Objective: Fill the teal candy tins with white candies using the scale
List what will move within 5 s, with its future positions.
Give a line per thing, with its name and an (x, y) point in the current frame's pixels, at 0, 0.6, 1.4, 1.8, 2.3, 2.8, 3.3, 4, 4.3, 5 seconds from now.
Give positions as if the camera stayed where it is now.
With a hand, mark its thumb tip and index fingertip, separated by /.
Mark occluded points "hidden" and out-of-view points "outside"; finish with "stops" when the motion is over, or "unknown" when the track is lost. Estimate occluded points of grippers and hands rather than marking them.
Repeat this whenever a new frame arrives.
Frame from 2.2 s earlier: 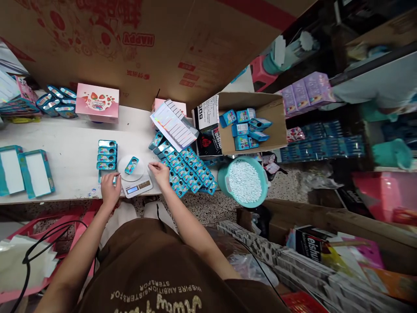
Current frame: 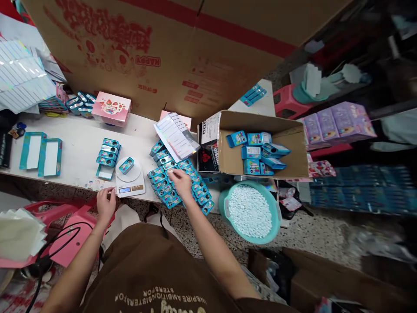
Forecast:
teal candy tin: (126, 165) (126, 165) (126, 165) (126, 165) (124, 168) (104, 167) (111, 163) (109, 166) (105, 164) (104, 161)
pinch of white candies: (169, 173) (129, 164) (131, 164) (137, 164) (157, 191) (157, 193) (168, 202) (164, 198) (163, 199) (180, 208)
left hand: (114, 191)/(115, 189) (98, 185)/(101, 184) (96, 184)/(98, 183) (102, 180)/(104, 179) (122, 174)/(126, 166) (100, 170)/(107, 163) (107, 166)/(111, 158) (100, 168)/(102, 161) (98, 166)/(101, 159) (135, 174)/(136, 160)
right hand: (169, 172)/(168, 170) (129, 164)/(128, 164) (130, 162)/(131, 163) (135, 161)/(138, 163) (157, 186)/(160, 185) (158, 187)/(159, 188) (170, 198)/(171, 198) (164, 193)/(166, 194) (164, 194)/(165, 194) (171, 200)/(171, 200)

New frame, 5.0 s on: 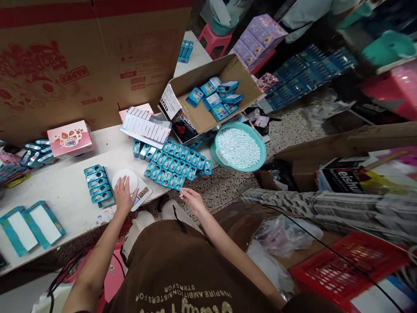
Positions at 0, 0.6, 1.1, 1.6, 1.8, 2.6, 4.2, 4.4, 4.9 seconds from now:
teal candy tin: (149, 170) (148, 166) (141, 170) (137, 167) (125, 180) (122, 186) stops
pinch of white candies: (191, 191) (206, 190) (206, 190) (205, 194) (199, 194) (212, 178) hidden hidden hidden
handful of white candies: hidden hidden hidden hidden hidden hidden (258, 154) (251, 153) (152, 174)
left hand: (136, 190)/(128, 177) (151, 170)/(148, 161) (137, 172)/(135, 162) (135, 172)/(135, 165) (126, 183)/(122, 175) (124, 193)/(114, 184) (156, 238)/(150, 234) (150, 236)/(145, 232) (122, 217)/(119, 212)
right hand: (180, 190)/(180, 190) (205, 185)/(203, 184) (206, 185)/(203, 184) (204, 189)/(202, 189) (198, 189)/(197, 188) (213, 169)/(214, 170) (256, 143)/(258, 148) (250, 142)/(254, 148) (151, 163)/(152, 167)

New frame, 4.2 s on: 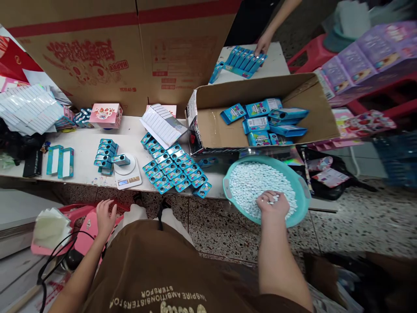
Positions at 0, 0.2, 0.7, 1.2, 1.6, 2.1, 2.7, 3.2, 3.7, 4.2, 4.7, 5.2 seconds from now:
handful of white candies: (272, 199) (259, 193) (140, 158) (126, 154) (124, 154) (124, 154) (122, 154) hidden hidden hidden hidden hidden
handful of white candies: hidden hidden hidden hidden hidden hidden hidden hidden hidden hidden (270, 197) (188, 170)
left hand: (116, 206)/(114, 201) (113, 202)/(113, 198) (104, 178)/(106, 174) (111, 165)/(111, 160) (113, 165)/(114, 160) (112, 165)/(113, 160) (112, 165)/(112, 161) (121, 164)/(121, 156) (117, 167)/(115, 157) (127, 185)/(123, 176) (118, 191)/(115, 185) (104, 182)/(105, 178)
right hand: (278, 186)/(275, 193) (266, 180)/(265, 188) (145, 150)/(141, 153) (132, 145)/(127, 151) (131, 145)/(125, 152) (131, 145)/(124, 152) (130, 145)/(123, 152) (137, 147)/(132, 152) (236, 181)/(229, 184) (247, 178)/(251, 181) (280, 190)/(271, 190) (192, 164)/(190, 164)

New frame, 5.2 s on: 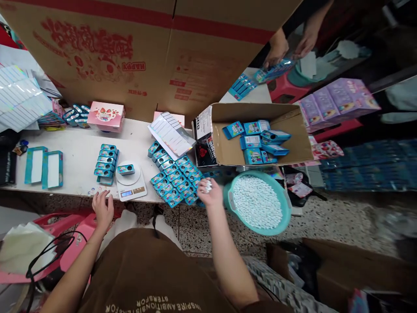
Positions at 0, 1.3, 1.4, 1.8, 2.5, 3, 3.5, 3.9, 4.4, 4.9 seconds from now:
handful of white candies: (207, 186) (134, 165) (134, 165) (132, 163) (142, 165) (143, 165) (141, 162) (158, 167) (166, 176) (142, 163)
left hand: (111, 197)/(110, 191) (97, 189)/(100, 185) (97, 189)/(100, 185) (97, 188)/(100, 185) (96, 188)/(99, 186) (98, 188)/(101, 185) (126, 193)/(127, 189) (146, 195)/(148, 192) (152, 194)/(155, 194) (129, 168)/(129, 167)
right hand: (209, 179)/(210, 180) (141, 155)/(136, 160) (141, 155)/(136, 160) (139, 154)/(134, 160) (151, 156)/(145, 161) (148, 161)/(144, 162) (147, 158)/(142, 159) (163, 163)/(158, 163) (170, 171)/(165, 171) (147, 158)/(141, 159)

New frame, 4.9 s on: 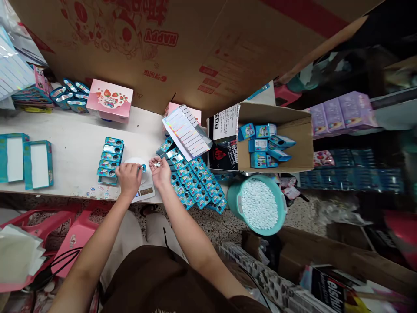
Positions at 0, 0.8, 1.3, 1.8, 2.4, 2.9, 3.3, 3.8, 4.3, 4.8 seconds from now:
handful of white candies: (158, 163) (144, 163) hidden hidden hidden hidden hidden hidden hidden hidden
handful of white candies: hidden hidden hidden hidden (260, 203) (237, 196) (212, 190) (150, 160) (145, 162) (145, 161)
left hand: (142, 169)/(140, 168) (135, 176)/(136, 174) (139, 176)/(141, 171) (151, 178)/(150, 172) (176, 214)/(171, 207) (160, 229)/(155, 223) (141, 214)/(138, 210) (119, 190)/(120, 185) (112, 195)/(113, 191) (109, 193)/(110, 189)
right hand: (163, 158)/(157, 159) (155, 160)/(145, 160) (159, 163)/(149, 164) (259, 205)/(254, 204) (258, 199)/(255, 202) unknown

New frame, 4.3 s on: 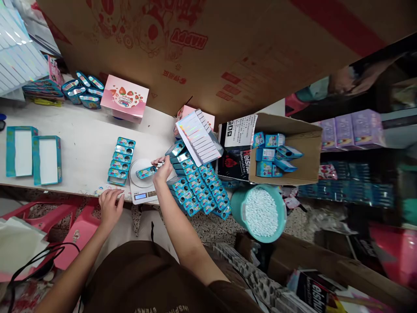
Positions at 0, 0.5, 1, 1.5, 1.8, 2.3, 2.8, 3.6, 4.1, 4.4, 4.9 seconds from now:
handful of white candies: (158, 165) (159, 164) (159, 164) (167, 165) (178, 171) (185, 181) (165, 168) (157, 169) hidden hidden hidden
left hand: (123, 197)/(124, 192) (120, 194)/(121, 190) (119, 194)/(120, 190) (120, 194)/(121, 190) (123, 193)/(124, 189) (128, 186)/(128, 183) (129, 187)/(129, 184) (121, 190)/(122, 186) (123, 185)/(123, 182) (129, 179)/(129, 176) (139, 192)/(136, 189)
right hand: (169, 154)/(163, 162) (170, 154)/(162, 162) (169, 155)/(161, 163) (177, 158)/(169, 164) (189, 165)/(181, 171) (188, 175)/(184, 178) (164, 170)/(161, 167) (157, 171)/(153, 168) (198, 190)/(195, 188) (214, 205)/(210, 201) (257, 217)/(260, 217)

